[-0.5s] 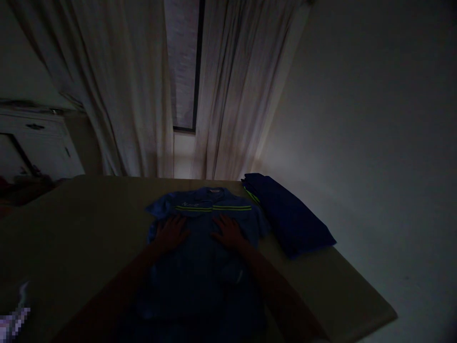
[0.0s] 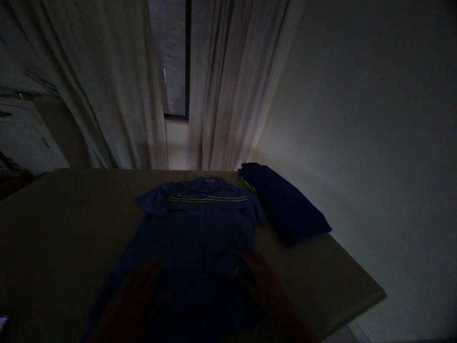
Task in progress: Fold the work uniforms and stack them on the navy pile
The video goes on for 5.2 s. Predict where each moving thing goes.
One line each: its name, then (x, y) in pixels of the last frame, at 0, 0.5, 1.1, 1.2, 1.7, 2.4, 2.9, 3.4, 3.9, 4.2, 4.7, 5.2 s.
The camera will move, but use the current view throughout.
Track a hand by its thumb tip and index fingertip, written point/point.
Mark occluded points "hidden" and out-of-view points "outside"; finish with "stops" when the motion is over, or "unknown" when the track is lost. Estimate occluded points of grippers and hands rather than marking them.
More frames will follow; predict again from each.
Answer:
blue short-sleeved work shirt with neon stripes: (196, 243) (196, 248) (198, 253) (198, 255) (197, 256) (201, 259) (198, 241) (196, 238) (199, 235) (197, 237) stops
left hand: (160, 294)/(165, 267) (183, 301)/(197, 288) (176, 338)/(188, 323) (184, 342)/(192, 324) (178, 323)/(189, 312) unknown
right hand: (236, 282)/(235, 256) (246, 290)/(248, 257) (267, 339)/(246, 300) (270, 334)/(248, 302) (284, 331)/(268, 301) (275, 322)/(270, 301) (222, 235)/(221, 218) (207, 257)/(211, 256) (210, 257)/(207, 255) (209, 256)/(208, 257) (210, 251)/(209, 252) (205, 234)/(203, 236)

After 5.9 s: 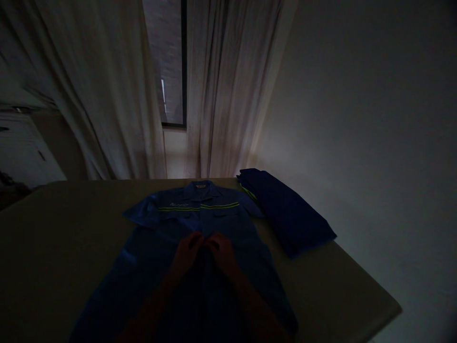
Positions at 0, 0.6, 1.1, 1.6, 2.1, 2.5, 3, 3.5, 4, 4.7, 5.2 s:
blue short-sleeved work shirt with neon stripes: (196, 253) (199, 256) (197, 258) (198, 259) (198, 258) (198, 260) (199, 262) (199, 264) (194, 263) (194, 264) (194, 260)
left hand: (203, 236)/(204, 237) (203, 242)/(207, 239) (202, 268)/(209, 253) (199, 227)/(199, 227) (199, 224)/(198, 225) (202, 227)/(201, 226) (203, 233)/(207, 228) (208, 237)/(208, 225) (201, 232)/(204, 220) (198, 255)/(203, 253) (195, 291)/(200, 290)
right hand: (205, 241)/(203, 245) (207, 242)/(209, 241) (214, 252)/(210, 248) (205, 234)/(203, 235) (203, 234)/(202, 233) (204, 233)/(203, 236) (214, 225)/(213, 226) (235, 218)/(232, 215) (207, 247)/(205, 238) (222, 301)/(221, 297) (217, 283)/(213, 286)

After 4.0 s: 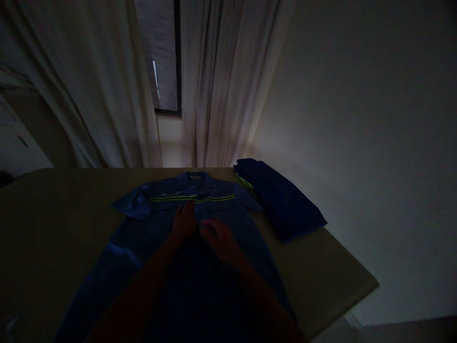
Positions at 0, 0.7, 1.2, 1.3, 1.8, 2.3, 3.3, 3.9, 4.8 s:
left hand: (197, 219)/(200, 208) (195, 240)/(200, 239) (192, 273)/(196, 272) (193, 272)/(196, 273) (191, 271)/(193, 275) (190, 276)/(198, 274) stops
right hand: (203, 233)/(201, 224) (217, 281)/(217, 278) (213, 265)/(209, 268) (215, 265)/(209, 261) (207, 268)/(208, 269) (203, 277)/(202, 274) (201, 272)/(201, 273) (201, 274)/(201, 273) (201, 270)/(199, 275)

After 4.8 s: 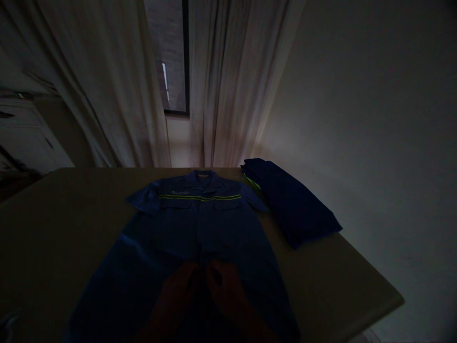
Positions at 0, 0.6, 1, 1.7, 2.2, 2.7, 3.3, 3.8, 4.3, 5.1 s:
blue short-sleeved work shirt with neon stripes: (196, 246) (197, 245) (196, 245) (196, 246) (196, 247) (195, 247) (195, 249) (194, 253) (190, 268) (198, 250)
left hand: (194, 275)/(201, 274) (199, 269)/(197, 265) (199, 274)/(200, 269) (201, 272)/(199, 273) (197, 277)/(203, 278) (201, 275)/(203, 278) (159, 334)/(174, 293) unknown
right hand: (207, 273)/(205, 277) (205, 276)/(202, 273) (207, 271)/(205, 272) (207, 271)/(204, 274) (207, 272)/(205, 272) (207, 267)/(204, 271) (234, 311)/(233, 276) (301, 321)/(289, 307) (247, 286)/(245, 285) (209, 257)/(208, 257)

